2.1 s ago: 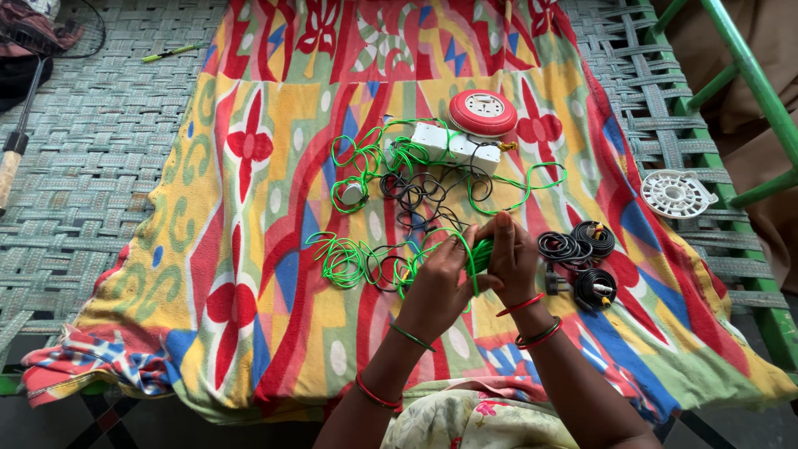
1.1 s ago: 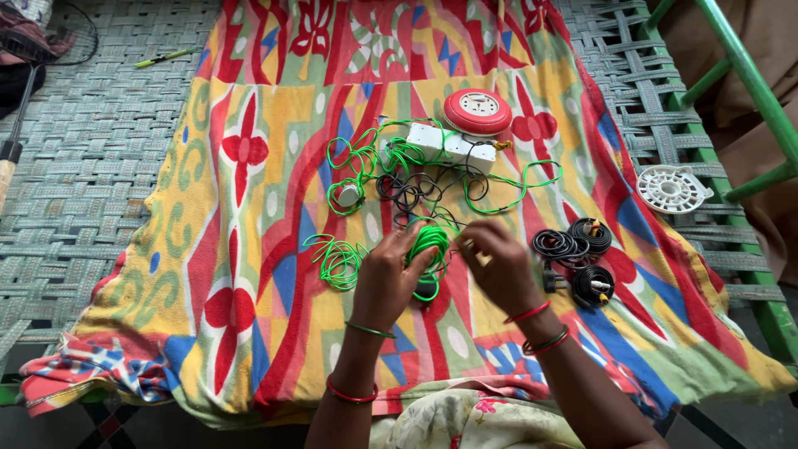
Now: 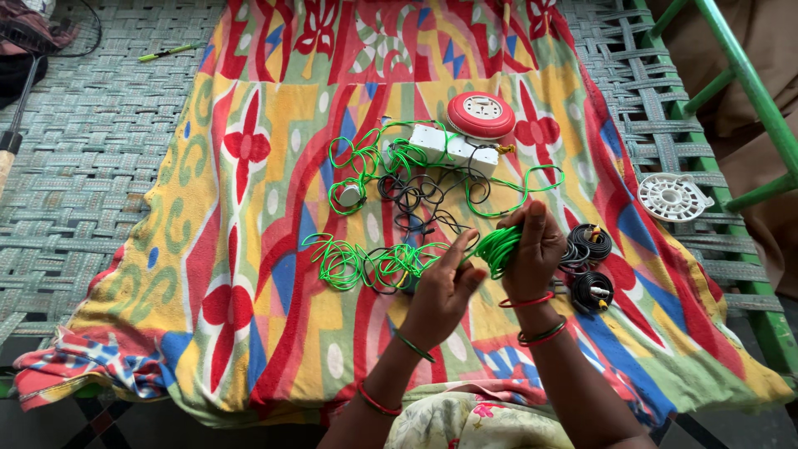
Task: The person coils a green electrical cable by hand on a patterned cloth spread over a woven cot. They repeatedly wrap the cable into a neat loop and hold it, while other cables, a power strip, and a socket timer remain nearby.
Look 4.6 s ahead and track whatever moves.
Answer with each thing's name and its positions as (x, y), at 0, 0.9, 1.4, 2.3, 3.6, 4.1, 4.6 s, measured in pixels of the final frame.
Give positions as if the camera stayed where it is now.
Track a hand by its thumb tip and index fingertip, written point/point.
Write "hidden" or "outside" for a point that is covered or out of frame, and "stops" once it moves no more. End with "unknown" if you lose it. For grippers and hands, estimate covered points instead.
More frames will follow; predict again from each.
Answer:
green electrical cable coil: (497, 248) (483, 254) (500, 254) (495, 253) (491, 251) (479, 250) (493, 247)
left hand: (483, 269)/(472, 233) (484, 282)/(457, 235) (504, 286)/(475, 248) (480, 272)/(447, 228) (500, 275)/(469, 238) (476, 268)/(462, 242) (495, 277)/(470, 236)
right hand: (542, 210)/(515, 223) (498, 226)/(485, 239) (536, 206)/(506, 224) (530, 212)/(497, 237) (529, 211)/(497, 230) (516, 236)/(488, 226) (537, 209)/(500, 228)

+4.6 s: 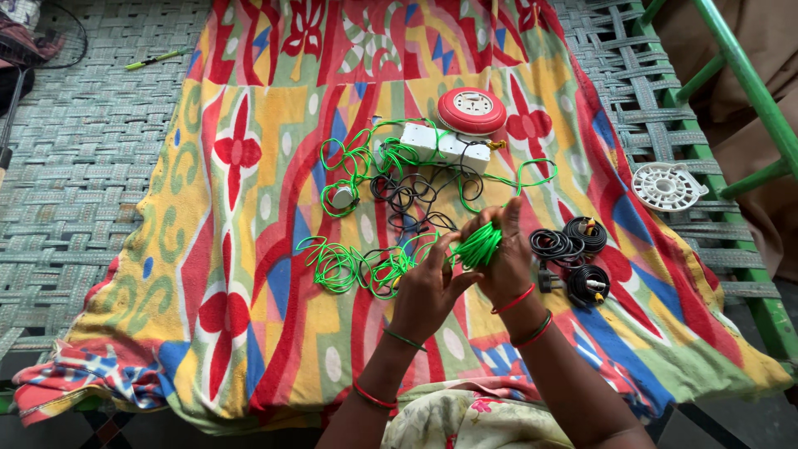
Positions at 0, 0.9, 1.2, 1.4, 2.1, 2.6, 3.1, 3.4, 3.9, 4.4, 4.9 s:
green electrical cable coil: (479, 246) (467, 252) (478, 249) (469, 252) (481, 249) (453, 247) (448, 254) (456, 252) (447, 245) (447, 264) (465, 255)
left hand: (481, 276)/(455, 235) (472, 277)/(459, 245) (487, 282)/(460, 234) (476, 269)/(453, 238) (479, 280)/(451, 237) (453, 263)/(435, 237) (450, 266)/(438, 232) (466, 281)/(443, 231) (450, 261)/(438, 235) (447, 281)/(434, 238) (456, 270)/(442, 237)
right hand: (521, 206)/(485, 226) (486, 225)/(474, 236) (511, 209)/(485, 225) (494, 213)/(470, 227) (522, 215)/(488, 229) (501, 229)/(473, 222) (456, 267)/(448, 236) (471, 264)/(467, 232) (458, 259)/(451, 228) (456, 273)/(451, 246) (478, 266)/(478, 244)

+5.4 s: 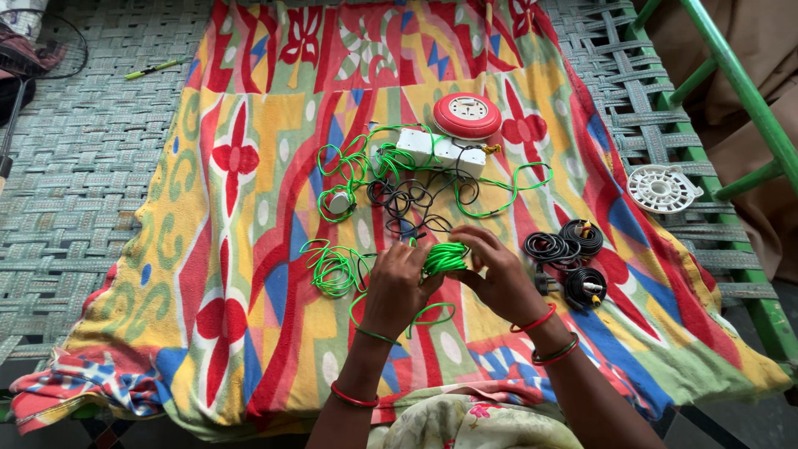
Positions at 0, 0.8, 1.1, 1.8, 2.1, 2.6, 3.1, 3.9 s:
green electrical cable coil: (445, 258) (469, 247) (462, 257) (461, 263) (452, 270) (462, 265) (474, 253) (459, 271)
left hand: (443, 275)/(432, 242) (429, 259)/(404, 237) (420, 256)/(407, 240) (428, 254)/(413, 256) (437, 256)/(424, 255) (442, 279)/(452, 259) (413, 256)/(413, 254) (434, 270)/(430, 263)
right hand: (455, 274)/(454, 243) (477, 258)/(475, 231) (470, 269)/(469, 239) (477, 274)/(468, 245) (465, 279)/(456, 254) (468, 279)/(465, 247) (484, 266)/(480, 237) (470, 284)/(464, 255)

